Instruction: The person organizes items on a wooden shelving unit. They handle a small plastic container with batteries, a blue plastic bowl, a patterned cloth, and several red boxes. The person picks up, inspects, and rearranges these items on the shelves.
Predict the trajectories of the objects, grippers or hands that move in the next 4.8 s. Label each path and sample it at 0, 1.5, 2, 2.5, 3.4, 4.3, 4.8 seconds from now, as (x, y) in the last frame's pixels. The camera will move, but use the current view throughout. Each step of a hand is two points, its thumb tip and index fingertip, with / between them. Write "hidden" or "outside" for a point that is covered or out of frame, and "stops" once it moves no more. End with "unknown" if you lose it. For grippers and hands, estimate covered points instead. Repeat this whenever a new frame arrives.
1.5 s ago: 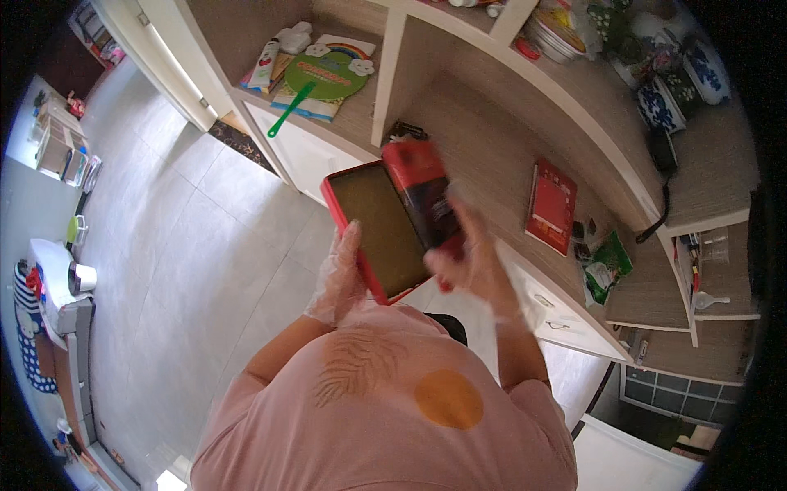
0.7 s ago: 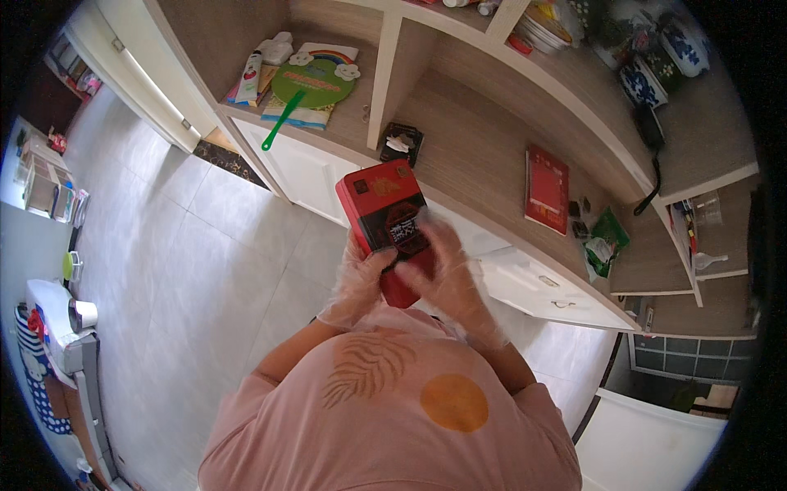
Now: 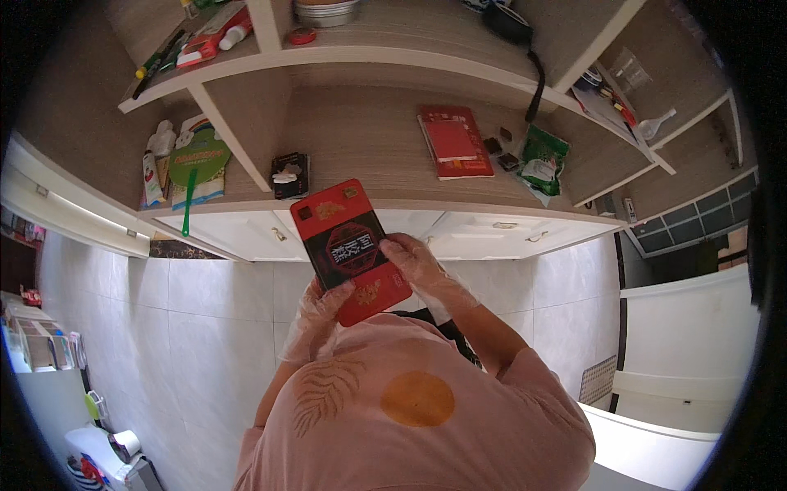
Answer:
red tin box: (352, 253) (382, 147) stops
red and black tin lid: (352, 249) (385, 142) stops
stack of red-covered booklets: (459, 145) (450, 141) (450, 141) (452, 149) (428, 159) (441, 179) (419, 179)
small plain red notebook: (449, 139) (445, 130) (446, 132) (456, 138) (484, 156) stops
left hand: (350, 281)/(345, 265) (430, 136)/(420, 144) (430, 135)/(424, 149) (453, 153)/(432, 161) (402, 176)/(402, 177) (450, 209)/(435, 181) (387, 199)/(389, 187)
right hand: (385, 238)/(378, 240) (467, 164)/(471, 166) (469, 167)/(471, 166) (460, 156)/(458, 151) (455, 165)/(444, 156) (451, 192)/(432, 184) (446, 186)/(433, 178)

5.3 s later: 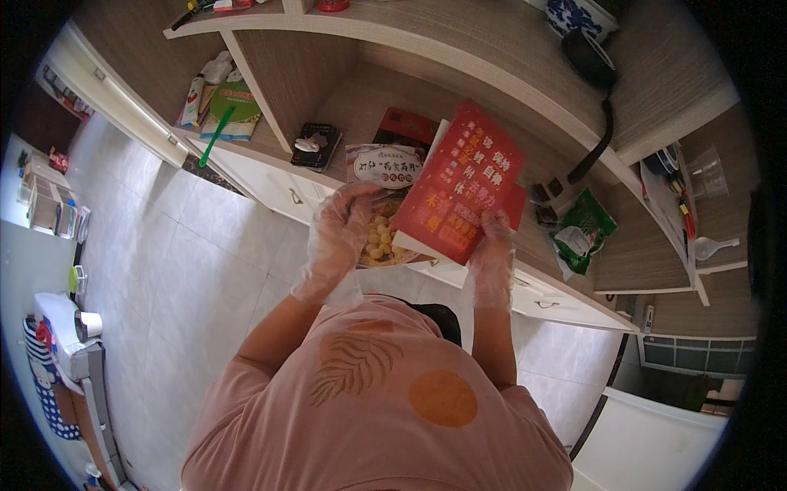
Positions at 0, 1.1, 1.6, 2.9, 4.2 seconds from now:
stack of red-covered booklets: (457, 184) (443, 206) (402, 230) (503, 192) (404, 66)
left hand: (362, 201)/(373, 192) (377, 197)/(385, 196) (362, 214)/(378, 204) (464, 188)/(454, 153) (251, 249)/(248, 240)
right hand: (487, 210)/(486, 197) (480, 226)/(487, 205) (464, 234)/(466, 208) (505, 215)/(516, 201) (432, 68)/(443, 56)

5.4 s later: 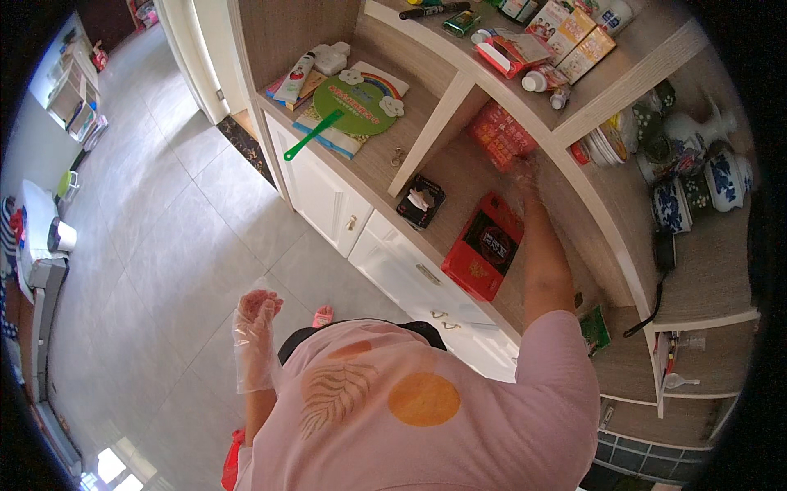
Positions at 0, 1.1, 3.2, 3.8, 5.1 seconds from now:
red tin box: (484, 245) (484, 245) (423, 299) (423, 306) (340, 296)
red and black tin lid: (487, 244) (487, 244) (425, 298) (424, 306) (341, 295)
small dark packets: (576, 314) (576, 314) (576, 314) (570, 296) (463, 160)
left hand: (269, 299)/(265, 292) (292, 293)/(288, 284) (415, 319)/(419, 299) (417, 326)/(419, 302) (337, 324)/(331, 299)
right hand: (510, 149)/(513, 141) (529, 179)/(531, 170) (529, 301)/(545, 303) (555, 303)/(562, 290) (471, 176)/(464, 150)

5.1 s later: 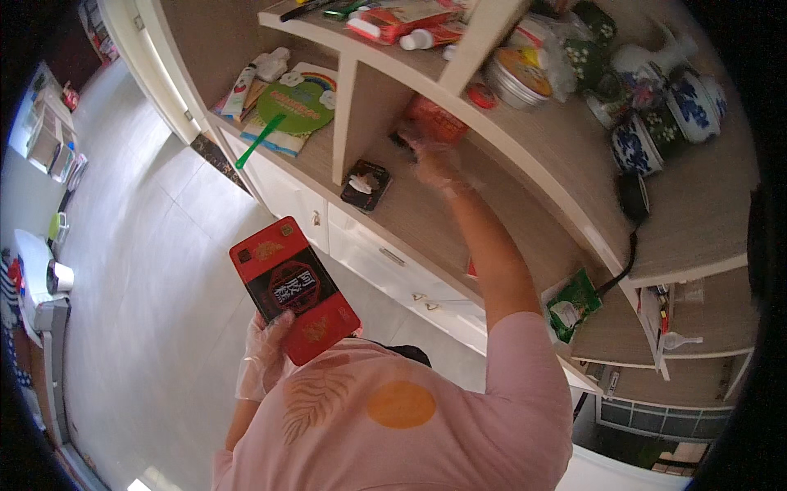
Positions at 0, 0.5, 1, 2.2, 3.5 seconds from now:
red tin box: (294, 288) (269, 280) (293, 268) (294, 314) (183, 212)
red and black tin lid: (294, 287) (269, 279) (294, 267) (294, 314) (182, 210)
small plain red notebook: (472, 268) (472, 268) (483, 255) hidden (117, 269)
left hand: (291, 315)/(287, 292) (266, 301)/(264, 283) (286, 290)/(287, 272) (263, 344)/(287, 328) (101, 269)/(100, 263)
right hand: (419, 154)/(407, 130) (462, 181)/(472, 161) (479, 256)/(499, 251) (323, 321)/(308, 318) (155, 221)/(165, 218)

